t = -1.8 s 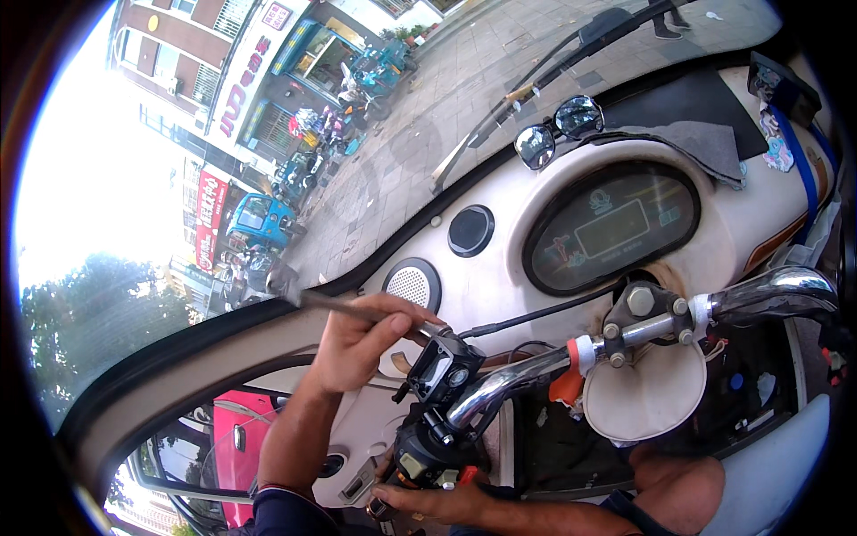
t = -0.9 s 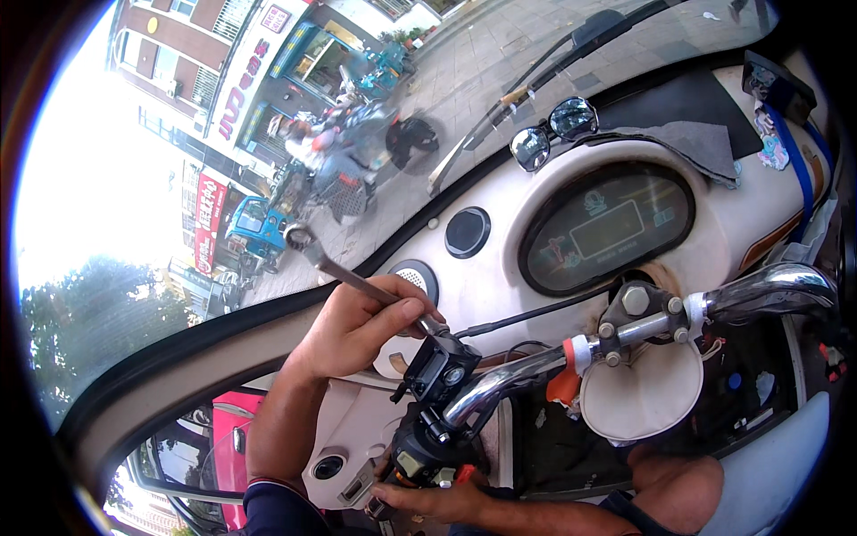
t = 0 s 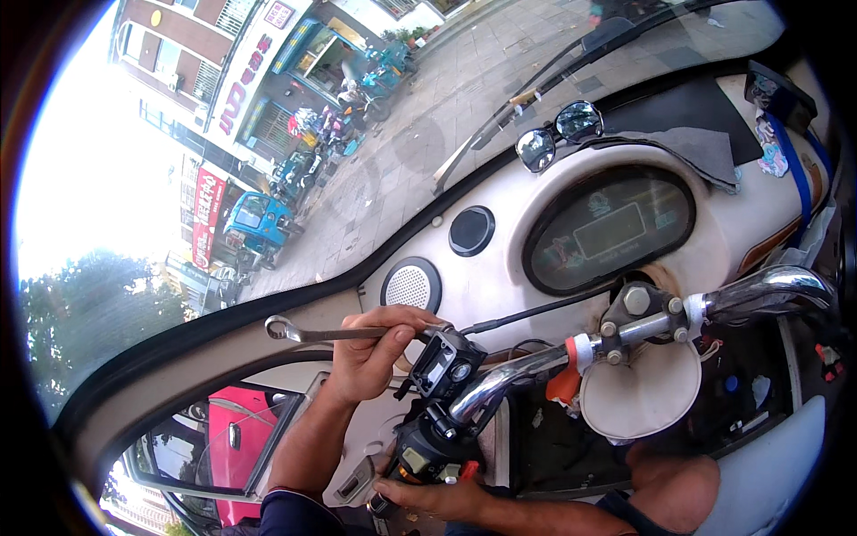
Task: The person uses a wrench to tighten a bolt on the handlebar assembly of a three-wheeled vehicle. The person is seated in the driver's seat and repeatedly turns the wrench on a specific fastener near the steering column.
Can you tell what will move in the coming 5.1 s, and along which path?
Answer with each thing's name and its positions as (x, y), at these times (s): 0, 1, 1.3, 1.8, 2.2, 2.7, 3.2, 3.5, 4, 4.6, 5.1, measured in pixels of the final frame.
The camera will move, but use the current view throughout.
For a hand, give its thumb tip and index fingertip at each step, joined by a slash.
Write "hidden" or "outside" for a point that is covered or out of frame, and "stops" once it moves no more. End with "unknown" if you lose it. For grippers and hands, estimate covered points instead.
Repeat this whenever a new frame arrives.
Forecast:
metal ring wrench: (351, 334) (296, 480) (333, 486) (361, 503) (351, 507) stops
left hand: (410, 328)/(425, 325) (316, 471)/(335, 458) (343, 475)/(354, 462) (367, 465)/(361, 459) (367, 477)/(362, 470) (366, 477)/(362, 472) (364, 478)/(361, 469) (357, 483)/(362, 469) (362, 481)/(362, 470) (361, 477)/(363, 469) (366, 476)/(362, 468)
right hand: (379, 486)/(381, 473) (413, 448)/(392, 412) (426, 433)/(396, 404) (419, 435)/(415, 413) (408, 449)/(389, 421) (405, 451)/(396, 424) (400, 451)/(396, 423) (409, 449)/(405, 422) (408, 446)/(406, 423) (408, 448)/(403, 425) (407, 447)/(397, 426)

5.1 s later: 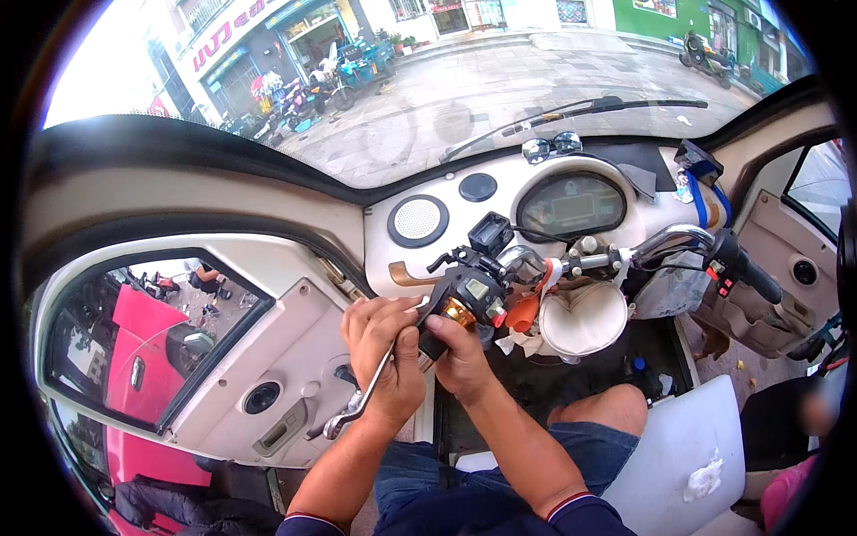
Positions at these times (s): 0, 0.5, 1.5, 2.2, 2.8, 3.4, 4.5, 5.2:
metal ring wrench: (382, 366) (380, 368) (400, 365) (395, 364) (395, 365) (405, 361) (379, 365) (369, 356)
right hand: (432, 316)/(422, 299) (431, 321)/(426, 300) (454, 312)/(429, 292) (452, 312)/(432, 294) (455, 312)/(435, 294) (460, 309)/(432, 295) (434, 315)/(424, 295) (430, 316)/(427, 304)

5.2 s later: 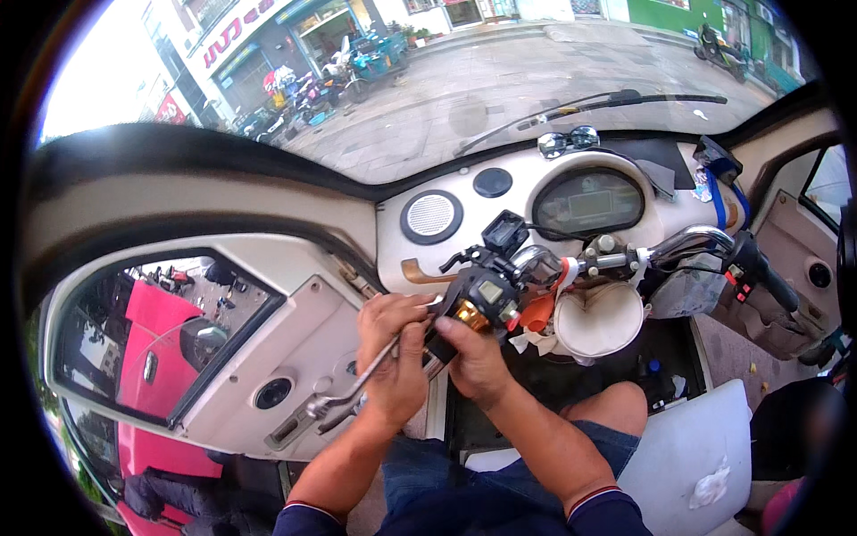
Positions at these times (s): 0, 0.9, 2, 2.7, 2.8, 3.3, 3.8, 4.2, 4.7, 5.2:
metal ring wrench: (376, 362) (448, 179) (431, 207) (429, 207) (428, 204) (449, 175) (431, 195) (425, 231) (429, 232) (404, 237)
left hand: (413, 319)/(418, 310) (482, 203)/(480, 212) (455, 206)/(464, 221) (455, 209)/(464, 223) (458, 205)/(465, 222) (478, 188)/(470, 215) (457, 199)/(466, 213) (448, 230)/(460, 230) (461, 233)/(466, 235) (445, 232)/(454, 235)
right hand: (440, 319)/(438, 306) (399, 355)/(399, 358) (404, 362)/(403, 362) (407, 358)/(401, 361) (405, 360)/(397, 362) (401, 361)/(382, 364) (402, 361)/(381, 369) (383, 382)/(357, 382) (412, 368)/(407, 359) (396, 375)/(387, 373)

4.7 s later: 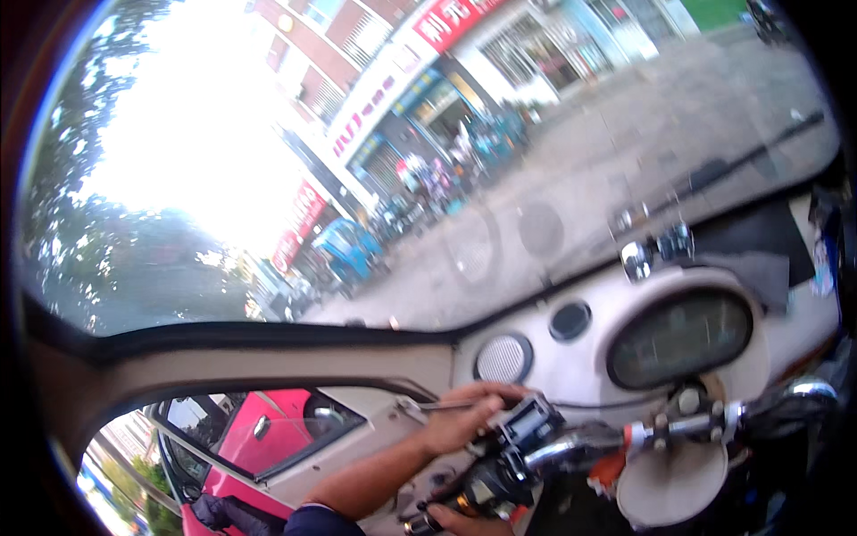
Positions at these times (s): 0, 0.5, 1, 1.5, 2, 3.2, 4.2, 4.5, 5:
metal ring wrench: (458, 403) (429, 410) (443, 393) (446, 378) (442, 411) (390, 387) (357, 373) (402, 394) (444, 405)
left hand: (488, 406)/(507, 399) (474, 404)/(491, 401) (483, 392)/(497, 392) (487, 385)/(497, 388) (472, 410)/(490, 402) (425, 368)/(432, 355) (389, 354)/(381, 328) (433, 381)/(442, 364) (471, 404)/(485, 379)
right hand: (429, 519)/(431, 509) (415, 521)/(416, 514) (414, 525)/(413, 509) (406, 527)/(406, 512) (405, 524)/(406, 507) (421, 513)/(429, 499) (425, 508)/(436, 491) (413, 514)/(418, 502) (396, 525)/(401, 514)

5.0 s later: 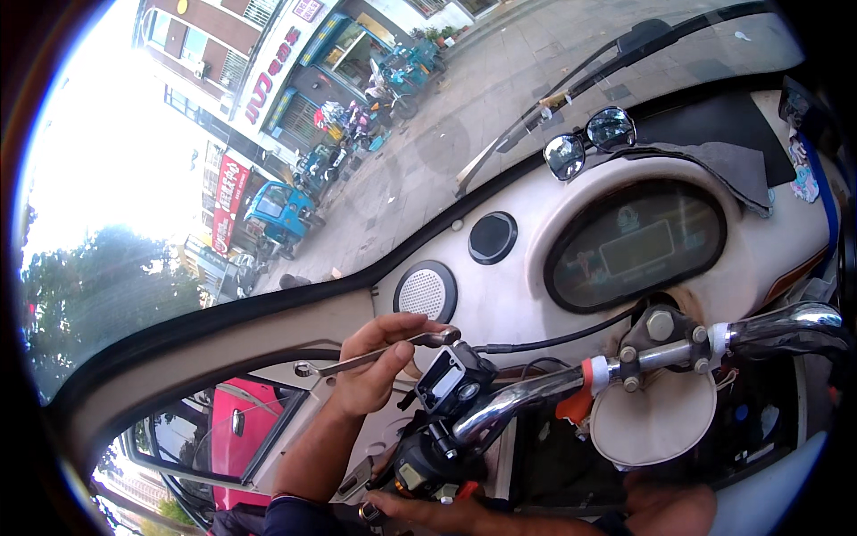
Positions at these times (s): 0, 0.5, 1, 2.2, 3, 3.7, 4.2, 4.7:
metal ring wrench: (375, 355) (380, 365) (365, 346) (380, 364) (363, 336) (370, 376) (362, 338) (377, 295)
left hand: (406, 349)/(420, 315) (408, 360)/(428, 333) (417, 342)/(434, 326) (420, 353)/(445, 335) (419, 336)/(437, 327) (415, 365)/(438, 341) (384, 330)/(419, 318) (437, 318)/(449, 320)
right hand: (363, 500)/(367, 484) (362, 505)/(366, 489) (364, 506)/(367, 489) (385, 489)/(384, 476) (373, 502)/(377, 485) (374, 495)/(378, 479) (370, 492)/(379, 476) (376, 497)/(375, 486)

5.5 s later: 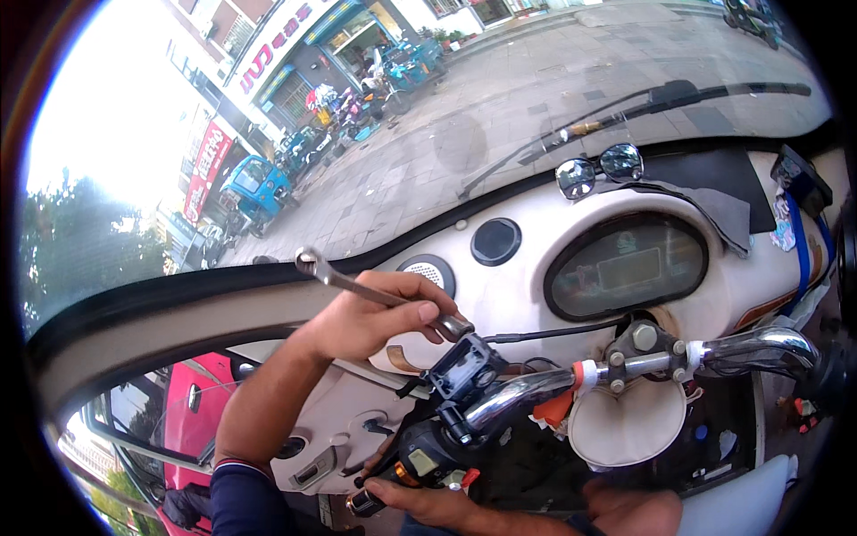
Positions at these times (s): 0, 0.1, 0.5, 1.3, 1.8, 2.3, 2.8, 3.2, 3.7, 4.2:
metal ring wrench: (384, 297) (395, 279) (401, 272) (385, 343) (394, 296) (414, 281) (406, 291) (385, 311) (373, 306) (367, 302)
left hand: (436, 308)/(449, 311) (448, 297)/(455, 308) (444, 306)/(455, 313) (434, 334)/(459, 325) (441, 296)/(462, 304) (467, 283)/(471, 309) (436, 271)/(464, 307) (431, 309)/(458, 311) (426, 307)/(441, 312) (429, 303)/(440, 308)
right hand: (371, 485)/(375, 464) (369, 484)/(373, 464) (368, 487)/(371, 466) (385, 465)/(391, 441) (401, 456)/(404, 431) (404, 451)/(408, 429) (399, 450)/(407, 428) (395, 450)/(401, 427) (375, 449)/(380, 441) (372, 436)/(375, 428)

